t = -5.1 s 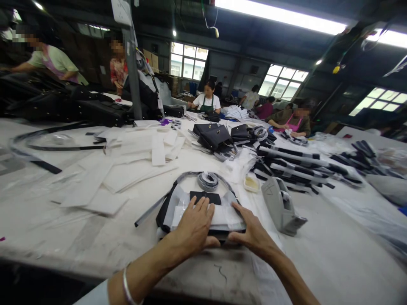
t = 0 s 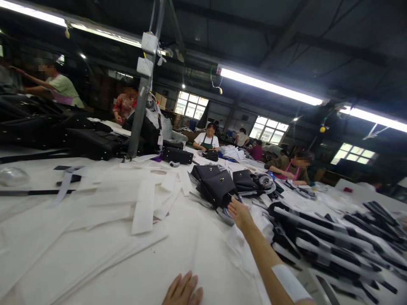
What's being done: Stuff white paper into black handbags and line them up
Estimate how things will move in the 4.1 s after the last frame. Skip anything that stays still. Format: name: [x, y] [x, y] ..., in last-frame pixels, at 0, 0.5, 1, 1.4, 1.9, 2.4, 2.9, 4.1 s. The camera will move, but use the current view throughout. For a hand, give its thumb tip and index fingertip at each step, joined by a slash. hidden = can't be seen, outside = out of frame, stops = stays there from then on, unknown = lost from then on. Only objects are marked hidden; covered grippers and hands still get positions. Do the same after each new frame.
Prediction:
black handbag with gold clasp: [218, 186] [213, 214] [202, 267] outside outside outside outside outside

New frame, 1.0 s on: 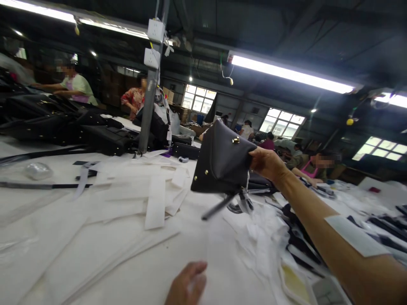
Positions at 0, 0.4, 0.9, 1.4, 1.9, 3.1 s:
black handbag with gold clasp: [215, 268] outside outside outside outside outside

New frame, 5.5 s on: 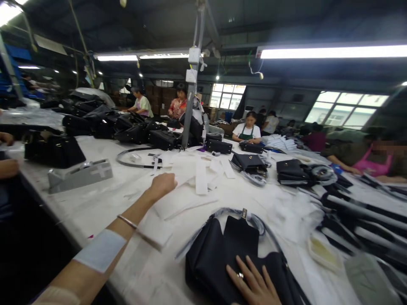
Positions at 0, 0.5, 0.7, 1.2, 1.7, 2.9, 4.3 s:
black handbag with gold clasp: [235, 263] [244, 289] [244, 282] [247, 286] [250, 285] [243, 279] [243, 279]
thin white paper sheet: [175, 174] [248, 252] [251, 253] [250, 250] [251, 246] [232, 246] [246, 264]
left hand: [180, 182]/[177, 180] [265, 266]/[266, 256] [225, 270]/[233, 257] [232, 268]/[231, 268] [243, 262]/[241, 263] [230, 295]/[235, 286] outside
right hand: [232, 295]/[225, 270] outside/[230, 271] outside/[229, 272] outside/[242, 289] outside/[241, 291] outside/[256, 285] [249, 289]/[237, 266]

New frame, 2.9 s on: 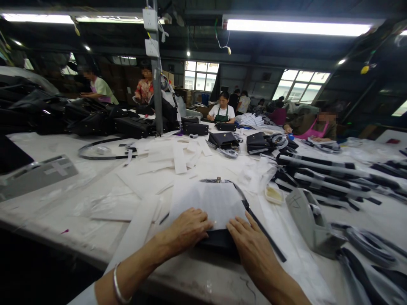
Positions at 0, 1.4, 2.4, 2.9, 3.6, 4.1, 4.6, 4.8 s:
thin white paper sheet: [207, 205] [218, 214] [216, 222] [216, 223] [217, 229] [216, 230] [217, 236] [216, 238]
left hand: [206, 237]/[210, 230] [211, 242]/[213, 241] [212, 230]/[211, 222] [210, 219]/[217, 217] [211, 206]/[210, 208] [212, 205]/[210, 205] [198, 204]/[205, 201] [197, 206]/[209, 205]
right hand: [239, 233]/[224, 225] [220, 230]/[211, 218] [216, 225]/[216, 228] [219, 206]/[217, 211] [221, 202]/[222, 210] [225, 196]/[231, 188] [225, 198]/[220, 207] [221, 200]/[219, 208]

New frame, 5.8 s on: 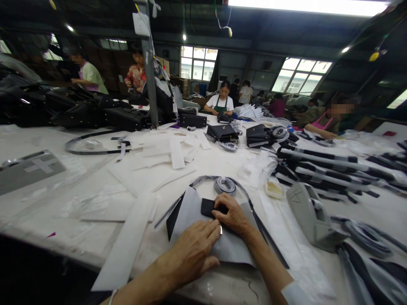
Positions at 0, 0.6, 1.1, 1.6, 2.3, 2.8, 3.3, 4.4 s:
white foam strip: [127, 241] [127, 241] [127, 241] [127, 241] [127, 241] [127, 241] [127, 241] [198, 198]
left hand: [218, 265]/[224, 230] [223, 246]/[219, 241] [218, 255]/[223, 229] [224, 258]/[222, 236] [224, 269]/[221, 244] [199, 240]/[211, 235] [198, 250]/[209, 231] [180, 213]/[193, 200]
right hand: [215, 210]/[216, 209] [214, 208]/[215, 210] [219, 223]/[213, 219] [219, 225]/[212, 226] [218, 226]/[215, 229] [231, 247]/[221, 226] [225, 244]/[216, 221] [217, 264]/[205, 231]

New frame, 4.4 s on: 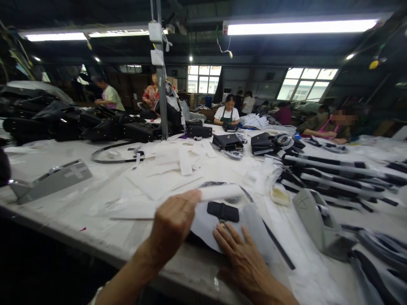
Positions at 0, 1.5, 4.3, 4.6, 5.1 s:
white foam strip: [203, 194] [213, 223] [227, 227] [227, 222] [223, 222]
left hand: [189, 208]/[199, 197] [218, 237]/[228, 229] [219, 232]/[227, 233] [220, 230]/[226, 229] [222, 238]/[230, 226]
right hand: [224, 264]/[212, 232] [234, 248]/[226, 231] outside [239, 250]/[231, 247] [272, 258]/[269, 248]

